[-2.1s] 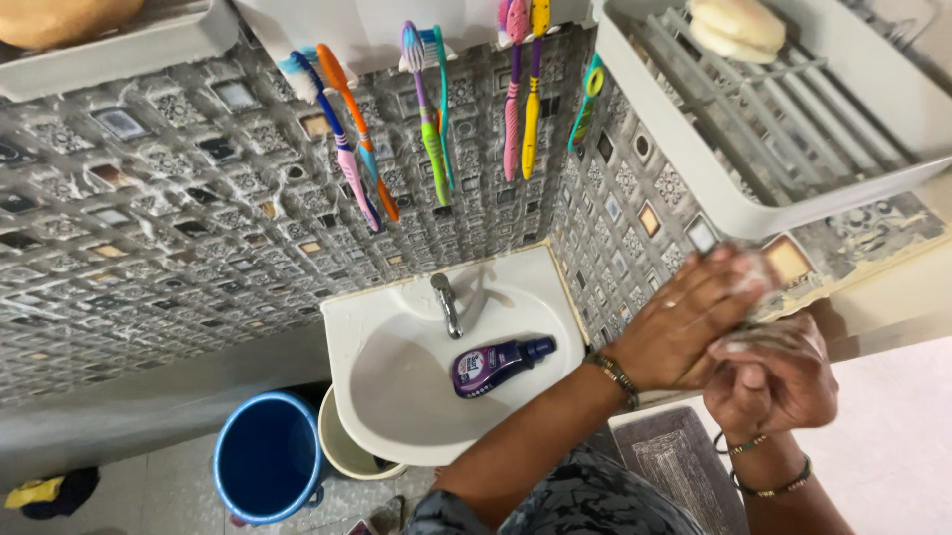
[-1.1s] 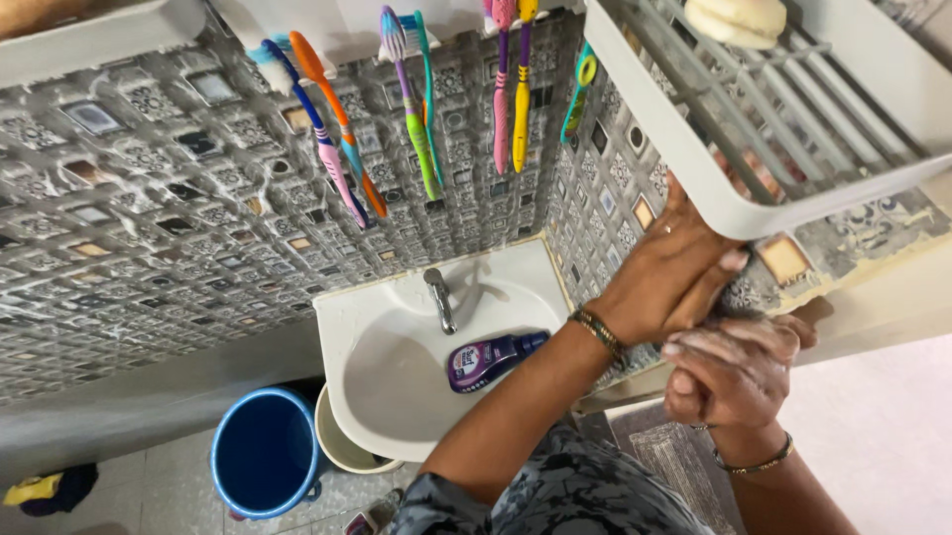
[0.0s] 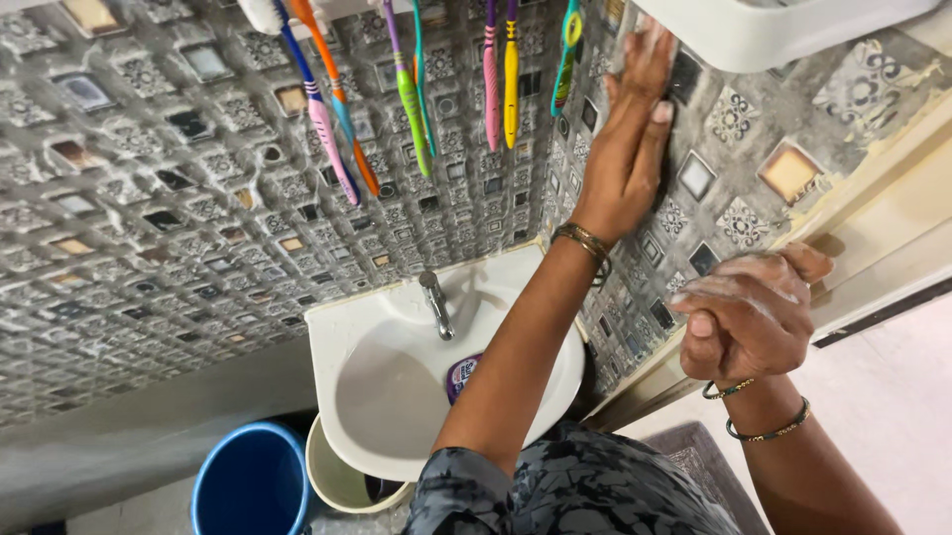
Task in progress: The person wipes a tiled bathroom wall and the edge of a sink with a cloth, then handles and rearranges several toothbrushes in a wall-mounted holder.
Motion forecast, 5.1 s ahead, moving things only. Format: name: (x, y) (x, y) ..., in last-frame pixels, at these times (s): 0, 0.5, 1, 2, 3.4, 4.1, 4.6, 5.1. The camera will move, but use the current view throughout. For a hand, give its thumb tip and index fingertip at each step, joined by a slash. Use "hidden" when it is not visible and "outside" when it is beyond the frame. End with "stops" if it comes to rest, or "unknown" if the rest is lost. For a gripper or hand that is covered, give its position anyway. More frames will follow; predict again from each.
small teal toothbrush: (567, 53) (567, 53) (576, 131) (564, 270) (358, 295) (259, 334) (195, 270) (289, 208)
orange and light blue toothbrush: (338, 104) (338, 104) (338, 104) (338, 104) (338, 104) (328, 132) (331, 266) (371, 249)
small soapy maroon scrubbing cloth: hidden hidden hidden hidden (357, 285) (234, 309) (175, 233) (177, 227)
left hand: (660, 110)/(661, 52) (619, 64)/(617, 4) (598, 14)/outside (560, 185)/(556, 105) (363, 328)/(370, 323) (252, 346)/(260, 340) (187, 288)/(193, 272) (213, 262)/(198, 231)
right hand: (698, 304)/(681, 300) (676, 311)/(664, 310) (674, 316)/(669, 318) (543, 276)/(547, 262) (385, 331)/(385, 318) (249, 141)/(267, 141) (263, 287)/(259, 269) (312, 276)/(299, 255)

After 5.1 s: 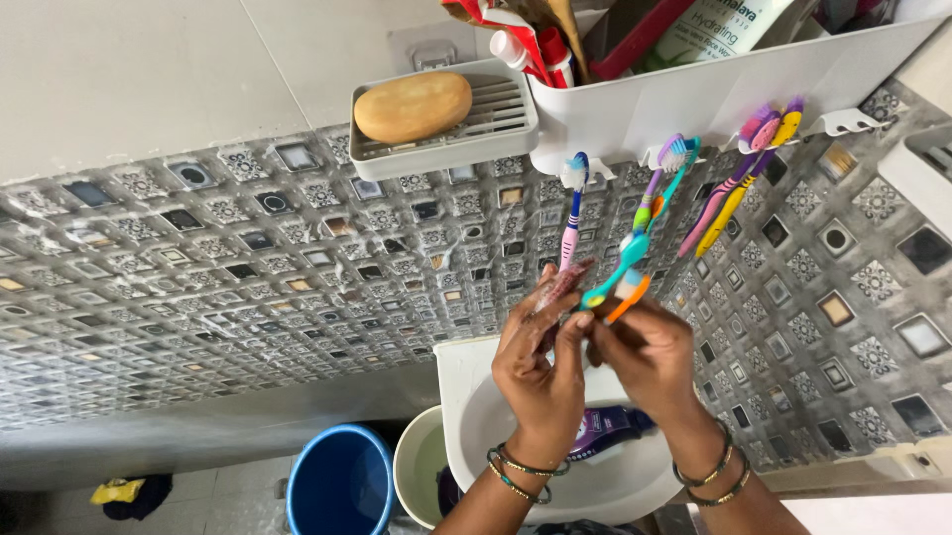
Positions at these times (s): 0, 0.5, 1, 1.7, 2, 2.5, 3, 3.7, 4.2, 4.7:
small teal toothbrush: (611, 279) (593, 194) (613, 186) (602, 200) stops
orange and light blue toothbrush: (622, 306) (620, 231) (648, 229) (821, 195) (831, 170) (799, 175) stops
small soapy maroon scrubbing cloth: (559, 288) (568, 257) (607, 252) (609, 324) (622, 324) (667, 310) (857, 269) hidden hidden hidden
left hand: (581, 316)/(578, 294) (590, 294)/(581, 263) (632, 290)/(620, 252) (610, 358)/(618, 331) (625, 362)/(631, 333) (656, 354)/(680, 312) (881, 352)/(856, 282) (784, 245)/(770, 206) (813, 228)/(793, 180) (778, 256)/(755, 219)
right hand: (594, 324)/(587, 308) (593, 245)/(585, 237) (626, 246)/(618, 229) (815, 188)/(811, 182) (819, 148)/(811, 151) (789, 282)/(790, 278) (931, 396)/(902, 385) (852, 413)/(871, 422) (865, 419)/(871, 420) (862, 414)/(873, 422)

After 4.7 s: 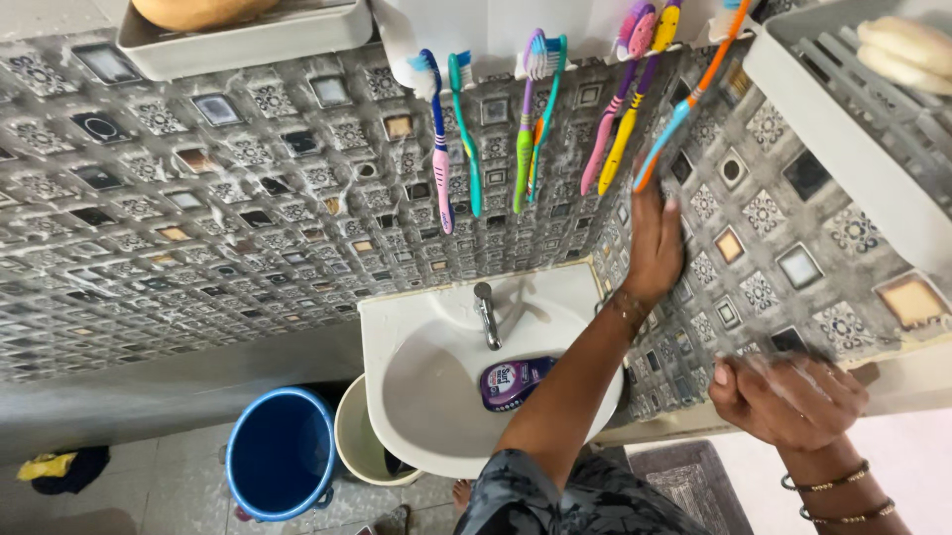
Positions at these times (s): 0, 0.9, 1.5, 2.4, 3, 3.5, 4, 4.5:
small soapy maroon scrubbing cloth: hidden (728, 202) (775, 268) (778, 286) (787, 323) (779, 344) (749, 329) (769, 298)
left hand: (670, 201)/(651, 162) (747, 262)/(712, 198) (779, 331)/(764, 255) (776, 347)/(768, 283) (763, 390)/(787, 322) (746, 399)/(787, 343) (785, 414)/(751, 329) (766, 366)/(775, 300)
right hand: (728, 361)/(741, 368) (716, 366)/(730, 378) (728, 376)/(733, 382) (943, 450)/(860, 412) (923, 423)/(847, 412) (910, 413)/(838, 408) (894, 413)/(829, 398) (879, 403)/(824, 384)

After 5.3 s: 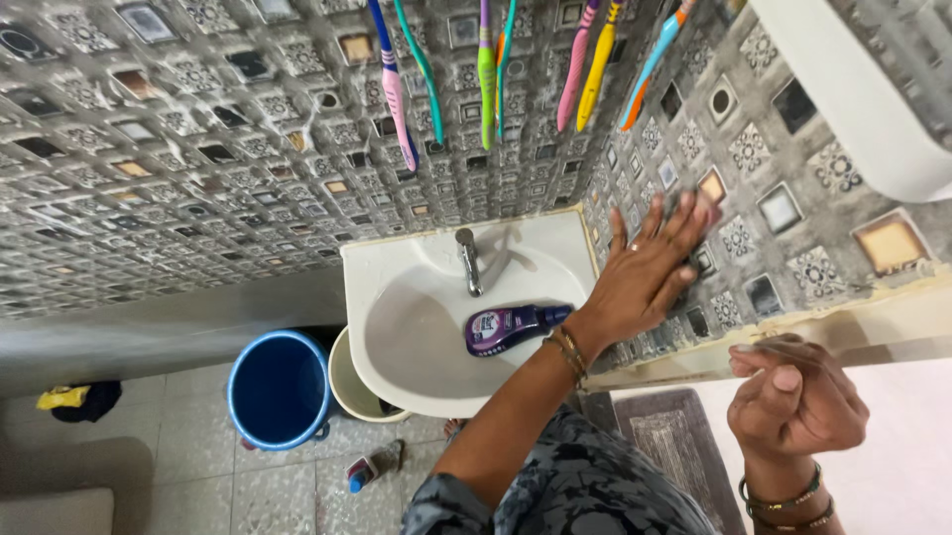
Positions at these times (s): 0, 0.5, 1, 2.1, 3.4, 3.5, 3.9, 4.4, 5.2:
small soapy maroon scrubbing cloth: (704, 211) (688, 147) hidden hidden (732, 262) (744, 291) (738, 277) (743, 312) (745, 302)
left hand: (691, 265)/(702, 204) (688, 212)/(691, 147) (654, 178)/(657, 116) (611, 170)/(620, 97) (706, 346)/(730, 259) (711, 373)/(743, 288) (707, 355)/(737, 275) (707, 374)/(741, 313) (695, 338)/(760, 304)
right hand: (796, 361)/(751, 353) (751, 334)/(718, 325) (684, 293)/(669, 297) (665, 288)/(662, 296) (850, 438)/(831, 398) (879, 447)/(805, 393) (863, 438)/(793, 387) (850, 422)/(776, 385) (848, 418)/(773, 379)

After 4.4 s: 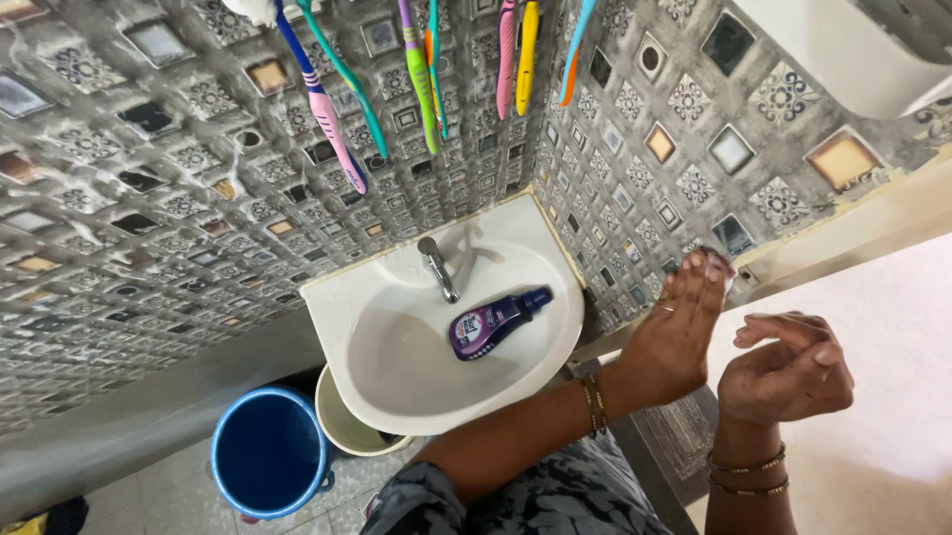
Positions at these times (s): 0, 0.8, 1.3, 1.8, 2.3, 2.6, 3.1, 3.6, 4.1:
small soapy maroon scrubbing cloth: (712, 267) (712, 257) (726, 259) (804, 237) (868, 179) outside (720, 248) (708, 248) (739, 211)
left hand: (693, 335)/(711, 269) (674, 302)/(726, 256) (688, 308)/(740, 251) (756, 296)/(819, 235) (795, 236)/(888, 180) (882, 219)/outside (682, 296)/(720, 244) (678, 304)/(709, 245) (754, 288)/(750, 215)
right hand: (834, 352)/(759, 331) (832, 349)/(754, 326) (845, 349)/(780, 323) (868, 362)/(802, 331) (858, 358)/(796, 329) (836, 337)/(755, 323) (878, 290)/(860, 284) outside (815, 288)/(814, 280)

